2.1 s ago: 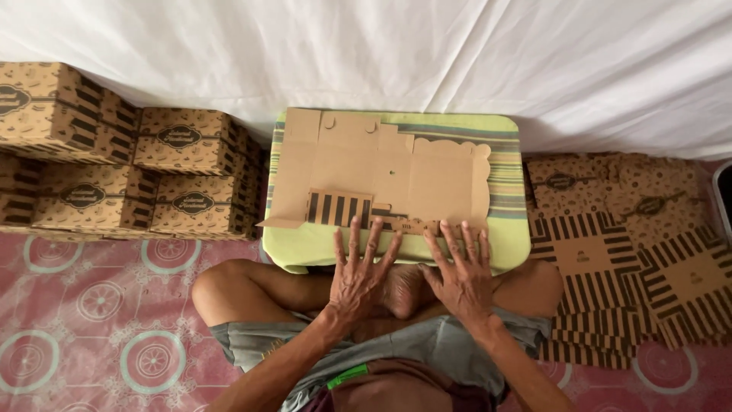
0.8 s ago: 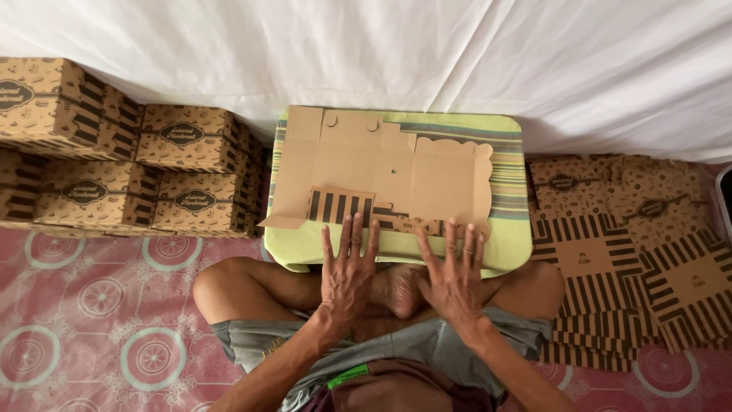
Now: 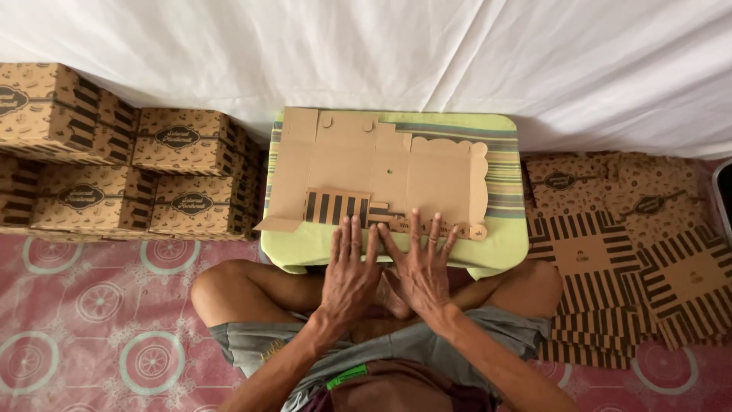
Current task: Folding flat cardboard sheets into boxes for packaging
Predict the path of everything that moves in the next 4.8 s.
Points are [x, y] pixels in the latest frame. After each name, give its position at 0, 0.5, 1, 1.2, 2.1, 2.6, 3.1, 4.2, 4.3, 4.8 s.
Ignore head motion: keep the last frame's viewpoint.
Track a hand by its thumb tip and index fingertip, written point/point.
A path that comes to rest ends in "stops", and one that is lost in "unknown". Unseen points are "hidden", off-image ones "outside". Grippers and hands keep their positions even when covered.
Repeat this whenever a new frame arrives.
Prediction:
left hand: [375, 261]/[376, 227] [323, 251]/[309, 219] [323, 244]/[312, 213] [320, 238]/[303, 210] [354, 267]/[343, 220] [338, 260]/[334, 217] [338, 263]/[335, 216] [348, 252]/[332, 214] stops
right hand: [389, 268]/[380, 226] [386, 266]/[379, 221] [373, 260]/[366, 218] [372, 259]/[363, 219] [380, 269]/[373, 225] [405, 270]/[399, 233] [418, 273]/[416, 239] [455, 269]/[471, 243] [470, 260]/[473, 241] [480, 242]/[490, 240]

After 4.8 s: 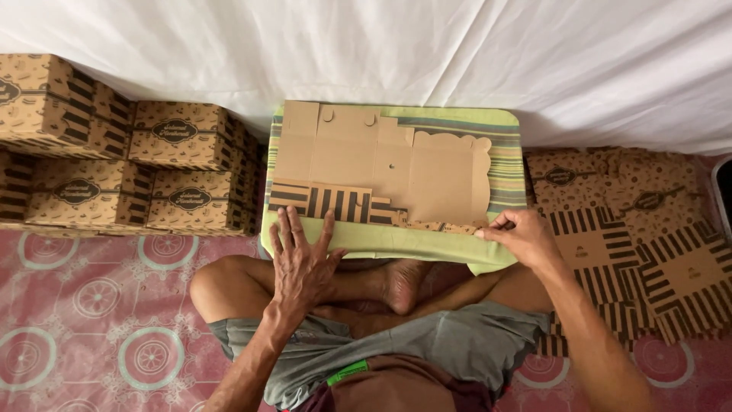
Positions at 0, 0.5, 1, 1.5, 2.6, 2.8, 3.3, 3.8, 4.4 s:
right hand: [480, 236]/[489, 234] [493, 237]/[498, 235] [411, 264]/[411, 248] [371, 264]/[383, 232] [390, 247]/[393, 247] [385, 234]/[393, 242] [375, 224]/[382, 235] [386, 227]/[388, 242] [395, 225]/[403, 247]

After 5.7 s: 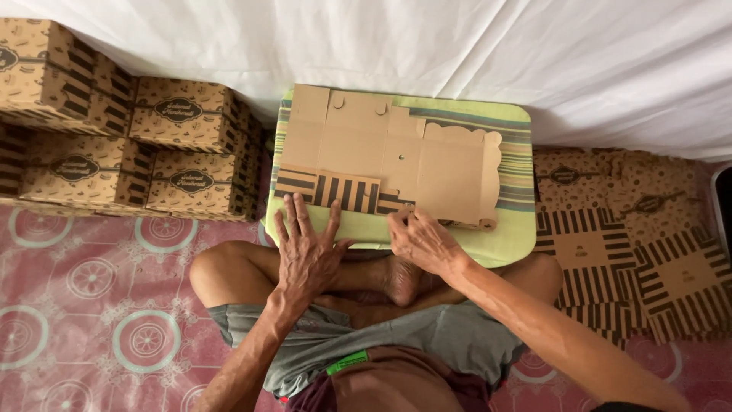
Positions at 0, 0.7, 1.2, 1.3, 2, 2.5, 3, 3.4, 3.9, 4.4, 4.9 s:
brown die-cut cardboard box blank: [392, 159] [394, 163] [394, 160] [393, 159] [394, 159] [399, 156] [398, 156] [400, 155] [397, 160] [390, 157] [403, 179]
left hand: [353, 239]/[335, 200] [345, 242]/[331, 200] [306, 208]/[294, 194] [305, 204]/[291, 196] [269, 197]/[261, 197] [329, 224]/[312, 196] [341, 225]/[312, 193] [339, 225]/[312, 194] [334, 229]/[309, 197] [325, 240]/[321, 220] [353, 266]/[356, 258]
right hand: [403, 220]/[406, 225] [399, 218]/[398, 213] [371, 243]/[356, 220] [373, 242]/[357, 219] [376, 241]/[360, 220] [379, 244]/[377, 217] [375, 242]/[376, 214] [387, 245]/[384, 220] [394, 277]/[393, 252] [492, 172]/[505, 168] [501, 227]/[505, 231]

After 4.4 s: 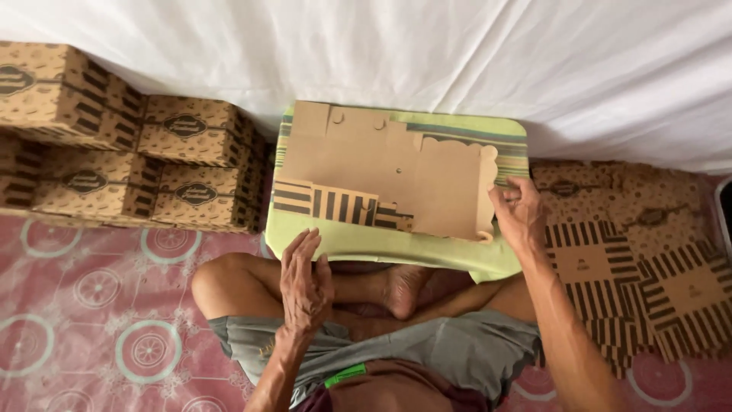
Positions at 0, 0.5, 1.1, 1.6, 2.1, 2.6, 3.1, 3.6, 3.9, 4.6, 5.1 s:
brown die-cut cardboard box blank: [390, 173] [402, 195] [363, 237] [353, 234] [356, 230] [367, 234] [421, 226] [409, 216] [397, 212] [398, 212] [390, 215]
left hand: [323, 253]/[318, 233] [350, 279]/[353, 271] [340, 256]/[295, 239] [309, 232]/[295, 237] [295, 248]/[291, 248] [337, 297]/[341, 293] [363, 256]/[360, 264] [333, 203]/[332, 200] [331, 190]/[351, 183] [341, 193]/[363, 179] [350, 186]/[372, 173]
right hand: [490, 188]/[504, 184] [498, 242]/[504, 247] [388, 353]/[383, 353] [452, 306]/[448, 323] [414, 201]/[427, 186] [417, 177]/[425, 183] [499, 203]/[502, 209] [483, 241]/[503, 225] [467, 249]/[470, 238] [467, 254]/[463, 241] [435, 243]/[439, 242]

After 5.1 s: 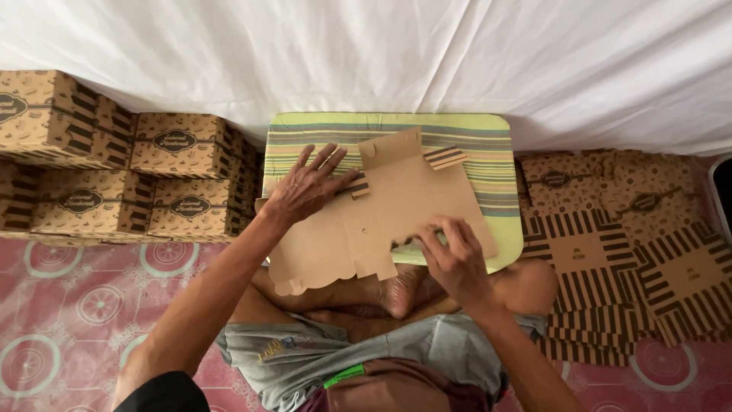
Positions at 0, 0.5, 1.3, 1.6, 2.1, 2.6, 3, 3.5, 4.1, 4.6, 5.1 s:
brown die-cut cardboard box blank: [373, 211] [375, 204] [376, 185] stops
left hand: [334, 185]/[354, 170] [359, 279]/[372, 260] [343, 218]/[335, 205] [323, 231]/[335, 217] [342, 265]/[340, 247] [352, 251]/[345, 224] [333, 253]/[326, 224] [336, 253]/[324, 222] [312, 251]/[300, 224] [317, 247]/[320, 222] [294, 256]/[289, 231]
right hand: [416, 234]/[420, 233] [403, 254]/[401, 231] [378, 231]/[380, 223] [371, 217]/[378, 199] [351, 249]/[357, 222] [371, 246]/[351, 224] [356, 257]/[349, 224] [353, 257]/[344, 222] [362, 260]/[348, 226] [361, 255]/[343, 222] [379, 249]/[364, 225]

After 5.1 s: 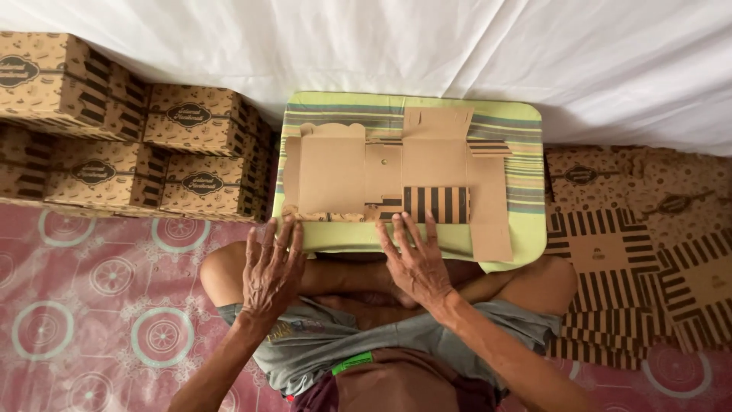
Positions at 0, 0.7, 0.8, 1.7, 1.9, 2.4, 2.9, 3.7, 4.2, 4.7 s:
left hand: [303, 249]/[300, 223] [304, 250]/[296, 230] [302, 249]/[292, 231] [302, 250]/[289, 232] [303, 251]/[292, 231] [294, 245]/[282, 227] [379, 266]/[385, 248] [396, 243]/[397, 230] [390, 246]/[390, 232] [388, 245]/[387, 233]
right hand: [391, 246]/[377, 221] [393, 242]/[377, 218] [399, 239]/[387, 218] [396, 242]/[384, 223] [406, 244]/[394, 223] [396, 240]/[383, 216] [401, 249]/[393, 223] [498, 253]/[494, 231] [488, 229]/[509, 205] [469, 237]/[525, 189]

